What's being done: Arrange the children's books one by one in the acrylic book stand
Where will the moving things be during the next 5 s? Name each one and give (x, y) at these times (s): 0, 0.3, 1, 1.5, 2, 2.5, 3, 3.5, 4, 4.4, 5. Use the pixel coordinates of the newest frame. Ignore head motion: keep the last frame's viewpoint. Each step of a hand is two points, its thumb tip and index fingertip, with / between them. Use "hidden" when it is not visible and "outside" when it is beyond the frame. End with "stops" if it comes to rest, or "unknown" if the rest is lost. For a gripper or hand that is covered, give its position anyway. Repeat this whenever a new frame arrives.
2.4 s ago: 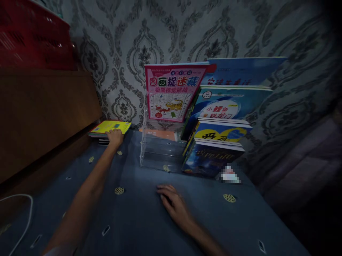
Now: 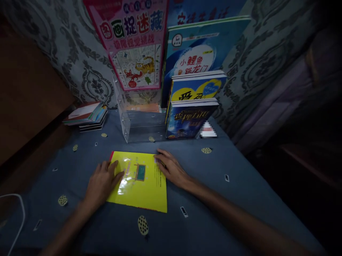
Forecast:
yellow children's workbook: (137, 178) (165, 178) (167, 178) (168, 178) (168, 182) (155, 182) (148, 172) stops
left hand: (120, 171)/(117, 162) (145, 172)/(139, 167) (159, 170)/(162, 162) (158, 170)/(162, 162) (158, 169)/(162, 161) (159, 170)/(169, 162) (160, 173)/(169, 167) (156, 167)/(160, 163) (139, 153)/(143, 149) (157, 152)/(165, 146) (159, 151)/(166, 147)
right hand: (158, 162)/(152, 158) (177, 158)/(171, 155) (168, 170)/(162, 160) (170, 168)/(165, 158) (180, 167)/(175, 156) (187, 197)/(179, 184) (175, 189)/(167, 191) (161, 152)/(154, 147) (163, 150)/(158, 147) (169, 146)/(161, 142) (171, 147)/(161, 141)

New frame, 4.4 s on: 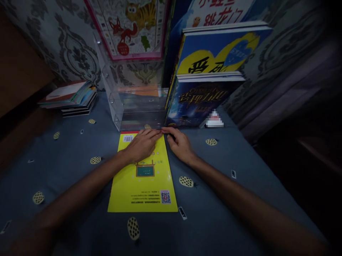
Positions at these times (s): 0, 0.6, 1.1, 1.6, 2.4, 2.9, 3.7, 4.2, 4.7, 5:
left hand: (153, 142)/(163, 136) (155, 142)/(163, 136) (155, 144)/(164, 140) (157, 147)/(166, 147) (160, 158)/(168, 157) (159, 165)/(169, 163) (164, 173)/(176, 171) (164, 180)/(173, 179) (165, 187)/(171, 187) (167, 195)/(172, 195)
right hand: (168, 136)/(158, 130) (170, 137)/(159, 129) (170, 142)/(159, 133) (171, 146)/(159, 139) (172, 152)/(159, 147) (174, 158)/(159, 152) (176, 164)/(161, 159) (179, 172)/(161, 164) (180, 180)/(163, 174) (181, 185)/(164, 180)

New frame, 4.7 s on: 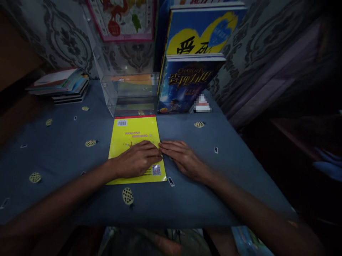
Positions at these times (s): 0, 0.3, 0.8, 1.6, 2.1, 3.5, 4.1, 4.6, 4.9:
left hand: (156, 160)/(162, 161) (159, 166)/(163, 167) (159, 175)/(164, 176) (160, 191)/(160, 187) (154, 195)/(161, 184) (110, 200)/(121, 182) (97, 196)/(107, 183) (100, 184)/(111, 171) (102, 177)/(113, 164)
right hand: (170, 155)/(155, 151) (171, 159)/(156, 156) (173, 168)/(159, 167) (175, 187)/(161, 183) (172, 195)/(158, 189) (140, 193)/(123, 190) (118, 180)/(105, 181) (120, 169)/(103, 170) (116, 166)/(105, 162)

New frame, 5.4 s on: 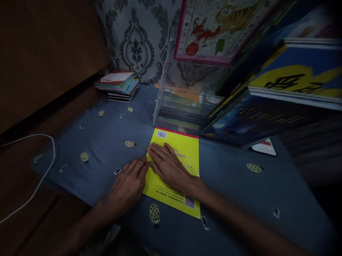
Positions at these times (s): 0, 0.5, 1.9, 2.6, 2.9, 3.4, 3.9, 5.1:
left hand: (140, 174)/(151, 166) (149, 157)/(152, 157) (154, 138)/(163, 133) (163, 140)/(170, 134) (163, 140)/(170, 134) (164, 140)/(168, 134) (163, 140)/(168, 134) (167, 143)/(174, 136)
right hand: (150, 162)/(144, 152) (154, 147)/(149, 140) (196, 151)/(190, 139) (196, 154)/(189, 141) (193, 169)/(186, 153) (195, 240)/(184, 192) (191, 220)/(180, 200) (175, 213)/(166, 189)

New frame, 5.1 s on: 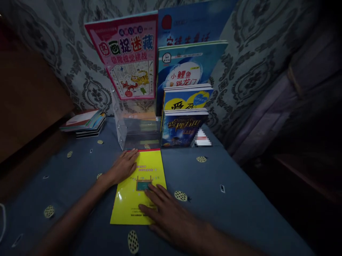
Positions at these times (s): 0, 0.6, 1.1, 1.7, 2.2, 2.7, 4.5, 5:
yellow children's workbook: (142, 182) (142, 182) (139, 181) (136, 178) (135, 137) (134, 151) (101, 10) (104, 18)
right hand: (150, 228)/(139, 208) (146, 220)/(131, 211) (153, 200)/(147, 197) (148, 182)/(144, 178) (145, 134)/(148, 133) (137, 131)/(136, 133) unknown

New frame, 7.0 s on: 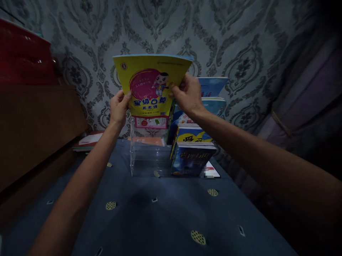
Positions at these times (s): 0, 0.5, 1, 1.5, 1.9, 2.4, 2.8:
yellow children's workbook: (152, 87) (152, 92) (151, 98) (151, 102) stops
left hand: (131, 91)/(133, 94) (133, 96)/(134, 99) (137, 96)/(134, 103) (141, 101)/(136, 98) (140, 99)/(138, 98) (139, 98)/(138, 100) (137, 95)/(137, 100)

